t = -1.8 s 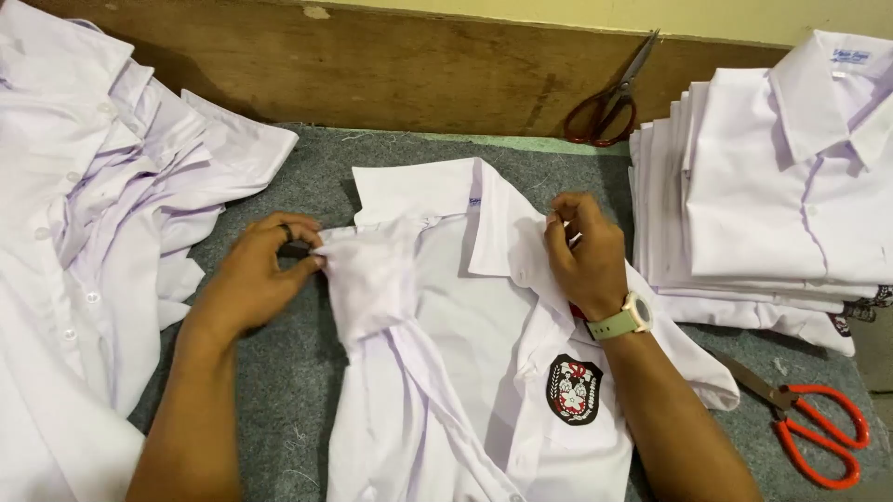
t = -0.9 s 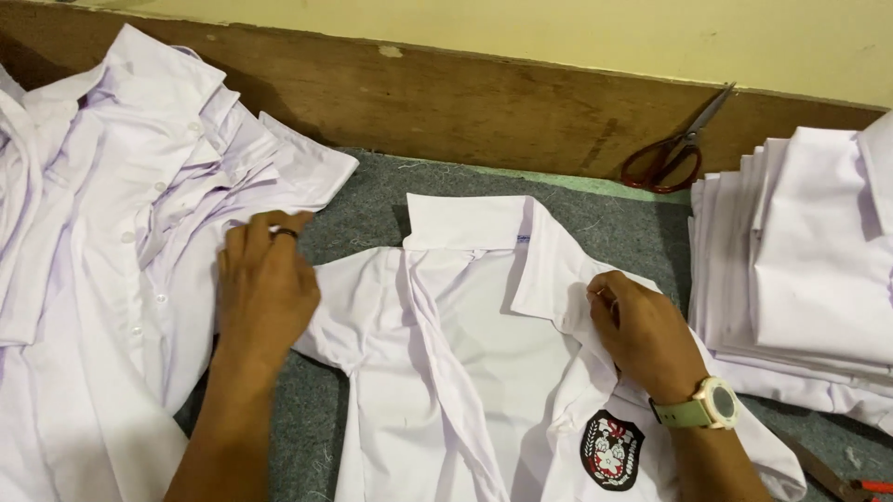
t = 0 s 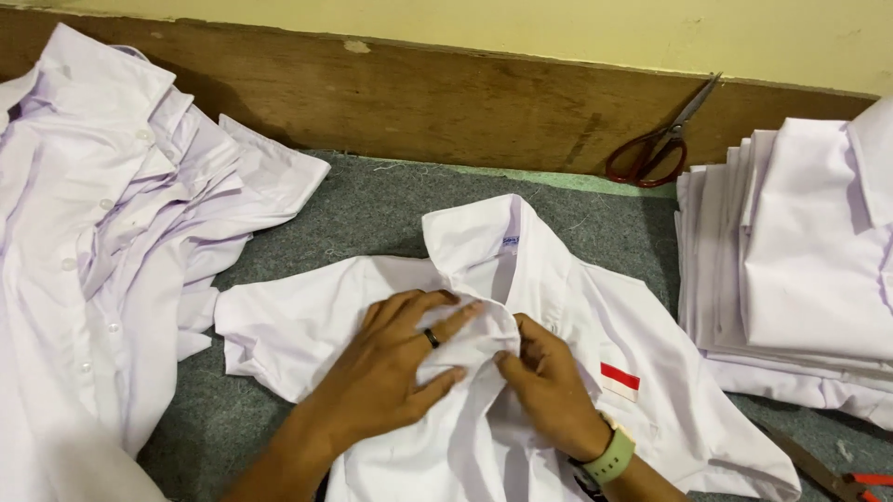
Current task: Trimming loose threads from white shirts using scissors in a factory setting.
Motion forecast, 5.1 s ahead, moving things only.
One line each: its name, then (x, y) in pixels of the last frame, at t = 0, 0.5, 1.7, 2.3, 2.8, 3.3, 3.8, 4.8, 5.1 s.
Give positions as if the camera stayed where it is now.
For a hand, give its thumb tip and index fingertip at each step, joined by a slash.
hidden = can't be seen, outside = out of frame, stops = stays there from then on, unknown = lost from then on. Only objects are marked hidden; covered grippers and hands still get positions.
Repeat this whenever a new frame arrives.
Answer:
left hand: (462, 376)/(478, 305) (371, 316)/(372, 309) (319, 250)/(323, 244) (404, 312)/(409, 281) (349, 269)/(360, 257) (335, 257)/(346, 254) (350, 272)/(338, 223) (356, 269)/(346, 239) (360, 276)/(351, 267)
right hand: (493, 352)/(486, 348) (523, 345)/(517, 327) (520, 345)/(517, 325) (480, 394)/(457, 366) (640, 278)/(638, 285) (666, 255)/(656, 247) (616, 279)/(617, 257) (728, 218)/(701, 265) (591, 199)/(614, 166)

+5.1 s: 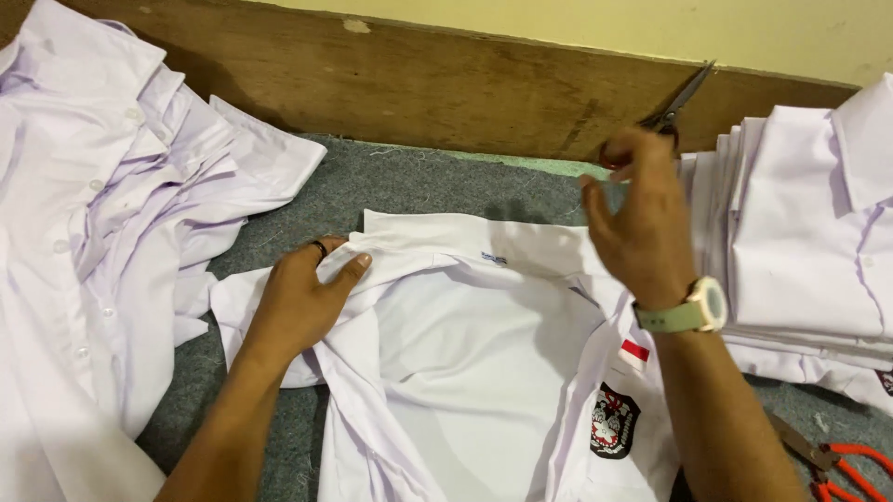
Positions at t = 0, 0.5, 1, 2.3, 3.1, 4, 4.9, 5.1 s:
scissors with bright red-orange handles: (832, 464) (832, 464) (832, 464) (832, 464) (832, 464) (827, 461) outside (782, 469)
left hand: (360, 258)/(349, 250) (373, 269)/(386, 254) (377, 271)/(393, 256) (384, 293)/(412, 275) (396, 278)/(413, 267) (356, 253)/(355, 225) (348, 243)/(348, 238) (345, 240)/(344, 238)
right hand: (589, 181)/(612, 148) (403, 247)/(399, 244) (407, 240)/(391, 203) (391, 270)/(379, 267) (397, 261)/(390, 255) (820, 473)/(804, 432) outside outside/(824, 450)

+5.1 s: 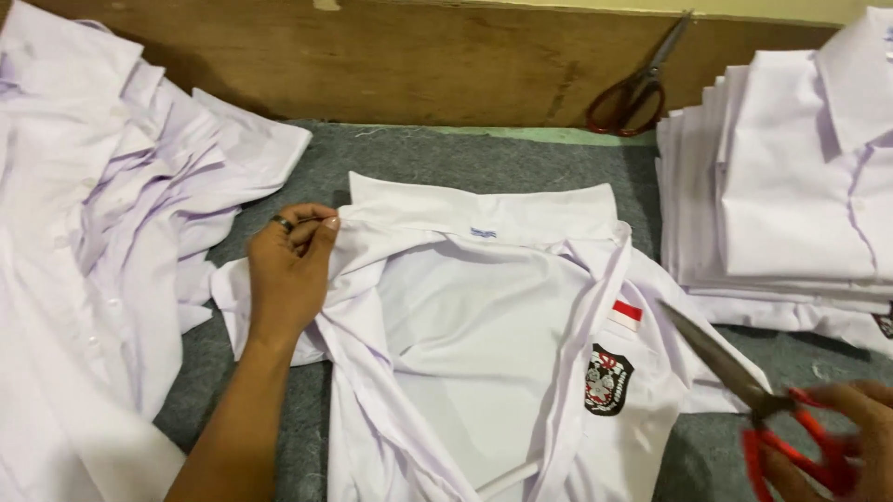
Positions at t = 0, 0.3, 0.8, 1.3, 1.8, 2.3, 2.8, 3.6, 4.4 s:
white shirt with badge: (488, 363) (480, 367) (474, 351) (475, 353) (480, 350) stops
scissors with bright red-orange handles: (770, 411) (450, 261) (444, 270) stops
right hand: (754, 455)/(812, 391) (468, 286)/(472, 234) (463, 295)/(467, 257) (460, 293)/(467, 252) (455, 294)/(462, 254) stops

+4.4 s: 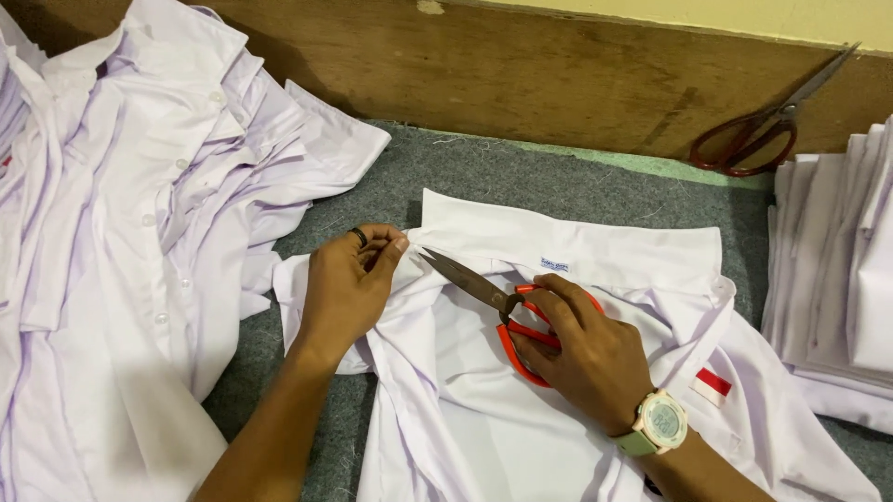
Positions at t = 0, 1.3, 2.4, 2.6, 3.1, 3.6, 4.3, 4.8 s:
scissors with bright red-orange handles: (511, 307) (500, 295) (522, 301) (518, 303) (508, 303) (500, 296) (493, 292) (491, 291)
left hand: (402, 242)/(404, 247) (407, 240)/(409, 244) (335, 221)/(350, 213) (389, 235)/(374, 213) (400, 247)/(406, 252) (399, 240)/(405, 238) (401, 242)/(407, 235) (400, 238)/(403, 243)
right hand: (517, 330)/(529, 291) (507, 317)/(520, 283) (523, 323)/(545, 285) (520, 329)/(539, 287) (514, 330)/(530, 288) (507, 323)/(518, 281) (502, 318)/(512, 276) (500, 320)/(514, 283)

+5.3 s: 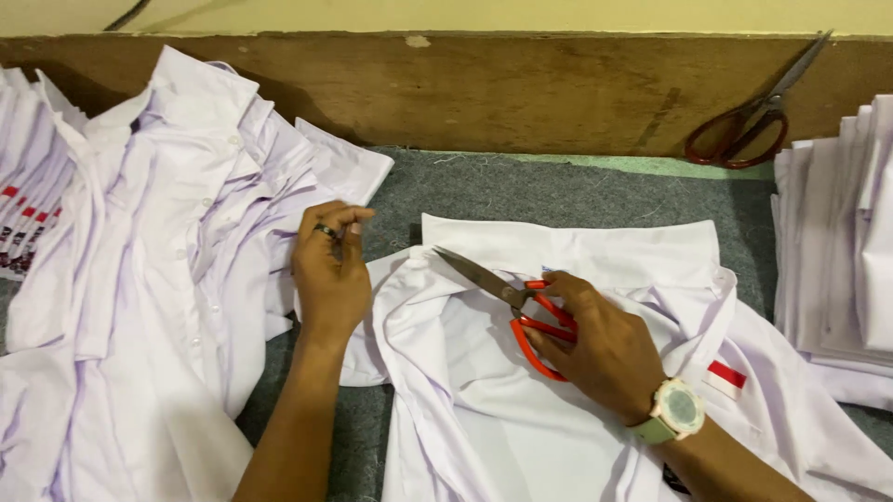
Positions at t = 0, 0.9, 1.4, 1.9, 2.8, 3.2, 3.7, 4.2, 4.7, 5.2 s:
white shirt with badge: (558, 404) (559, 399) (556, 398) (557, 398) (539, 418) (550, 419) (554, 408) (555, 405) (550, 406) (536, 412)
scissors with bright red-orange handles: (520, 300) (522, 305) (522, 305) (524, 304) (502, 348) (612, 331) (719, 282) (712, 282) (734, 286) (681, 441)
left hand: (348, 226)/(371, 216) (422, 272)/(424, 248) (424, 269)/(430, 255) (427, 272)/(434, 253) (382, 237)/(385, 228) (453, 269)/(470, 247) (553, 288)/(524, 230) (547, 262)/(536, 242) (547, 258)/(526, 194) outside/(519, 464)
right hand: (529, 331)/(555, 279) (530, 334)/(547, 289) (529, 333)/(555, 292) (531, 326)/(554, 297) (514, 372)/(521, 333) (619, 360)/(653, 290) (707, 298)/(730, 272) (700, 306)/(722, 280) (717, 301)/(745, 273) (635, 468)/(713, 429)

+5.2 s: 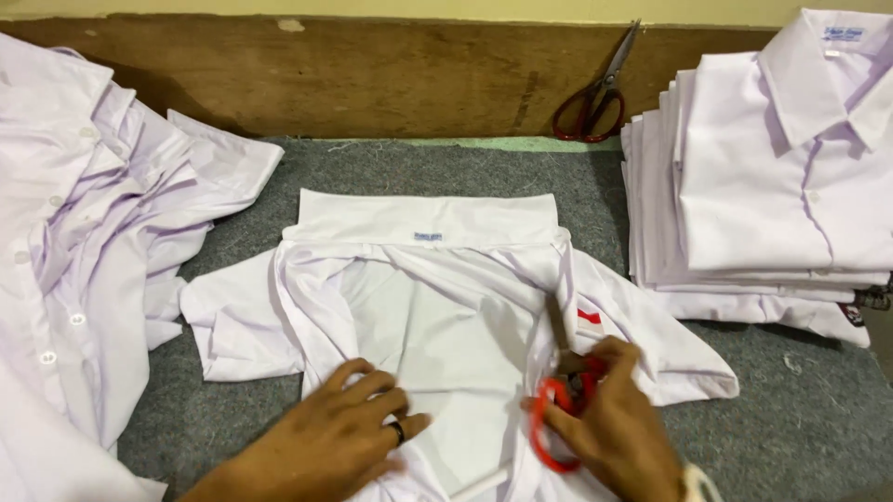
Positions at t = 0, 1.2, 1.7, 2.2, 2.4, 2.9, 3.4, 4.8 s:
white shirt with badge: (440, 370) (424, 365) (418, 329) (406, 264) (393, 281) (405, 306) (408, 308) (391, 289)
scissors with bright red-orange handles: (567, 374) (600, 183) (543, 236) (597, 60) (596, 177) (642, 375) (771, 398) (774, 423)
left hand: (401, 468)/(426, 419) (285, 189)/(269, 186) (283, 70)/(260, 64) unknown
right hand: (532, 405)/(590, 359) (606, 209)/(614, 172) (526, 252)/(553, 218) (602, 69)/(601, 39) (559, 187)/(583, 164) (609, 390)/(618, 377) (725, 402)/(764, 419) (715, 407)/(739, 388)

